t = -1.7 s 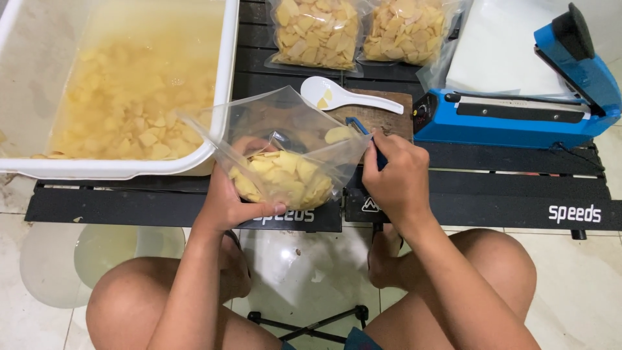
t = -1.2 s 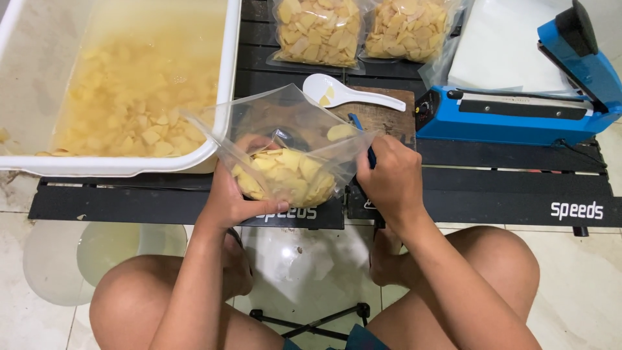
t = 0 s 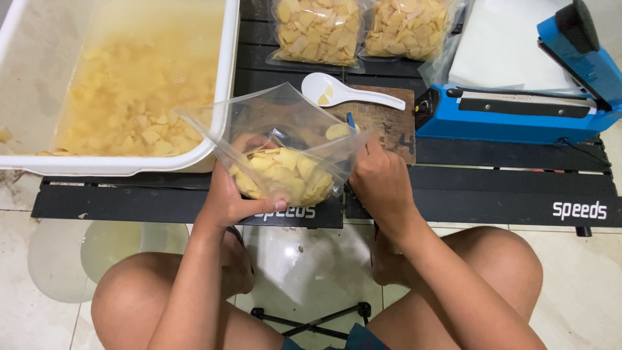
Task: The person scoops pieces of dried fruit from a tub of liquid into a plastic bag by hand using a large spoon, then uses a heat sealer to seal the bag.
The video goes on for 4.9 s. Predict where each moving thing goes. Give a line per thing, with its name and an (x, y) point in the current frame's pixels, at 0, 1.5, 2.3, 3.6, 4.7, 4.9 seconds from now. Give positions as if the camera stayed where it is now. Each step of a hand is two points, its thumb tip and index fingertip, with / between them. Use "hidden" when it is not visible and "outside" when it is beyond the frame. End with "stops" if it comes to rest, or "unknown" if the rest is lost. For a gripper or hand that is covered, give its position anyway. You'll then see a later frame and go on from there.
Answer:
blue peeler: (352, 124) (376, 171) (362, 165) (357, 162) (358, 152) (373, 161)
right hand: (368, 153)/(361, 171) (377, 173)/(381, 176) (363, 165)/(367, 170) (362, 175)/(366, 173) (360, 167)/(374, 179) (377, 173)/(383, 167)

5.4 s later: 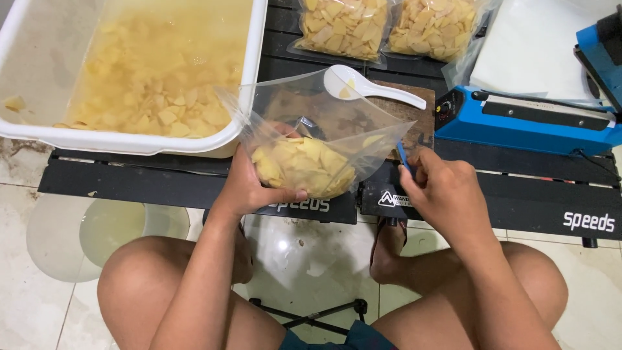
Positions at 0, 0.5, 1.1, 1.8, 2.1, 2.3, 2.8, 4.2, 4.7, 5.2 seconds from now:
clear plastic bag of yellow slices: (305, 149) (305, 146) (308, 149) (309, 148) (311, 148) (312, 149) (311, 148) (310, 146) (330, 142) (358, 143)
blue peeler: (403, 157) (386, 106) (302, 81) (310, 103) stops
round yellow potato piece: (372, 141) (372, 141) (372, 141) (372, 141) (379, 148) (376, 151) (377, 154) (217, 32) (217, 32) hidden
left hand: (308, 199)/(295, 138) (309, 201)/(294, 136) (300, 197)/(291, 142) (307, 196)/(292, 142) (311, 200)/(296, 143) (312, 201)/(299, 145) (311, 199)/(296, 142) (300, 195)/(279, 136) (275, 149)/(274, 147) (299, 148)/(294, 144)
right hand: (408, 172)/(412, 167) (403, 120)/(403, 113) (312, 81)/(315, 76) (394, 151)/(396, 143) (393, 154)/(399, 148) (390, 153)/(393, 145) (387, 156)/(395, 151) (382, 175)/(347, 119) (384, 146)/(382, 140) (426, 138)/(420, 135)

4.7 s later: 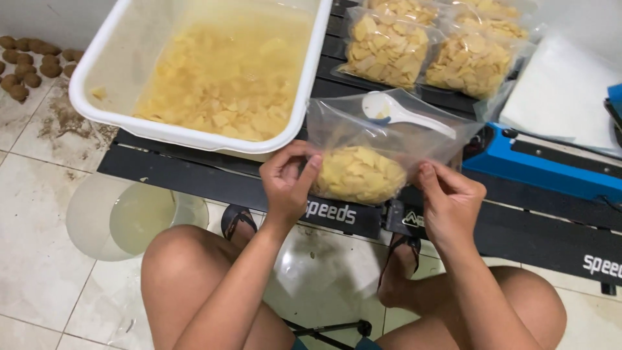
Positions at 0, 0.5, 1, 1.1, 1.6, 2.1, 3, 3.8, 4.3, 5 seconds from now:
clear plastic bag of yellow slices: (371, 156) (397, 159) (396, 157) (396, 158) (399, 156) (394, 157) (378, 148) (360, 167) (358, 164) (366, 165)
large white plastic spoon: (398, 112) (398, 112) (398, 112) (398, 112) (398, 112) (391, 109) (400, 15) (289, 73) (281, 80) (288, 122)
left hand: (321, 157)/(319, 155) (344, 158)/(339, 154) (336, 169)/(340, 162) (334, 171)/(338, 165) (357, 190)/(348, 134) (370, 200)/(349, 145) (363, 192)/(328, 138) (324, 191)/(327, 152) (321, 189)/(324, 150) (330, 192)/(331, 156)
right hand: (421, 165)/(419, 160) (461, 162)/(455, 158) (451, 158)/(447, 154) (454, 158)/(448, 153) (459, 162)/(453, 158) (411, 135)/(414, 112) (431, 8)/(426, 9) (273, 33)/(282, 38) (264, 36)/(271, 41) (278, 87)/(278, 96)

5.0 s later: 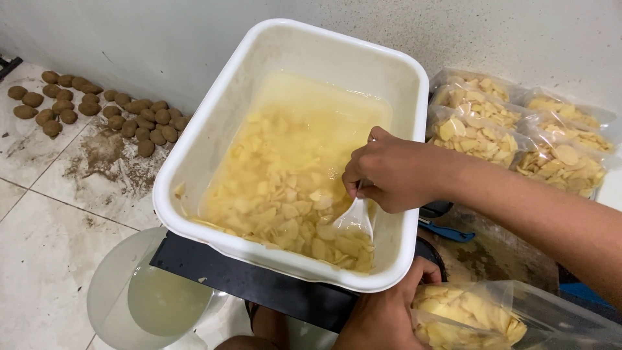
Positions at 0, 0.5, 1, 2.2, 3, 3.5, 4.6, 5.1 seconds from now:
large white plastic spoon: (357, 214) (365, 213) (369, 208) (369, 229) (374, 234) (367, 235) (349, 217) (366, 230)
right hand: (367, 192)/(365, 202) (380, 187)/(376, 193) (386, 181)/(383, 189) (390, 201)/(385, 205) (398, 205)/(396, 213) (388, 229)/(386, 225) (360, 199)/(359, 198) (385, 201)/(382, 211)

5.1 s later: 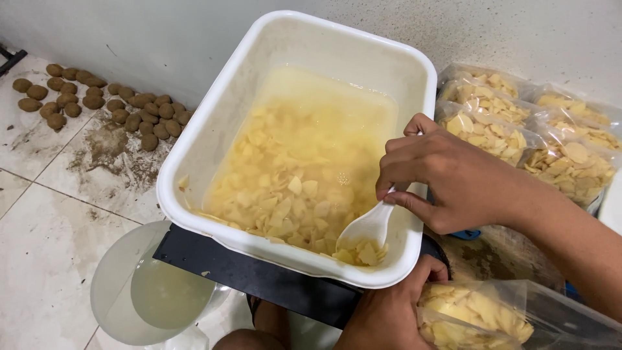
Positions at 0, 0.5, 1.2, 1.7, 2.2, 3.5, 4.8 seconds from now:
clear plastic bag of yellow slices: (491, 315) (495, 318) (495, 319) (495, 316) (493, 316) (489, 321) outside
large white plastic spoon: (372, 226) (382, 231) (374, 205) (384, 229) (385, 235) (388, 200) outside
left hand: (439, 337)/(438, 285) (443, 341)/(439, 289) (445, 344)/(440, 289) (442, 342)/(440, 287) (444, 338)/(439, 287) (429, 340)/(437, 286) outside/(530, 333)
right hand: (392, 196)/(389, 207) (414, 207)/(408, 215) (402, 178)/(395, 180) (408, 201)/(407, 211) (420, 214)/(411, 219) (419, 174)/(409, 176) outside

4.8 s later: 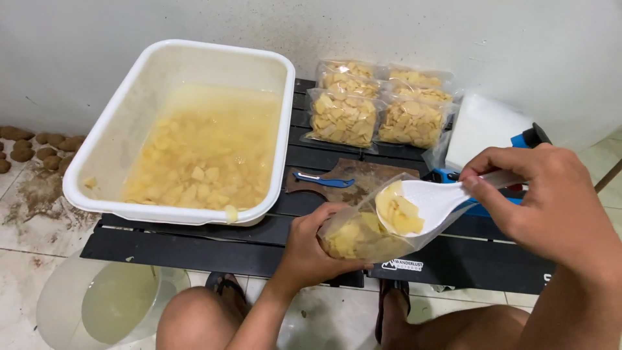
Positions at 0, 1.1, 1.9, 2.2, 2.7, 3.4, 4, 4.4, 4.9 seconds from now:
clear plastic bag of yellow slices: (377, 226) (357, 206) (358, 210) (357, 210) (357, 209) (358, 209) stops
large white plastic spoon: (430, 200) (361, 208) (361, 208) (360, 210) (363, 214) (369, 207) (376, 212) (382, 200) (382, 212)
left hand: (369, 265)/(353, 213) (336, 232)/(334, 192) (318, 218)/(318, 213) stops
right hand: (472, 183)/(475, 186) (397, 209)/(391, 197) (398, 208)/(398, 199) (392, 210)/(388, 198) (403, 220)/(397, 201) (406, 206)/(408, 197) (416, 205)/(420, 204) (430, 193)/(430, 195) (434, 202)/(432, 209)

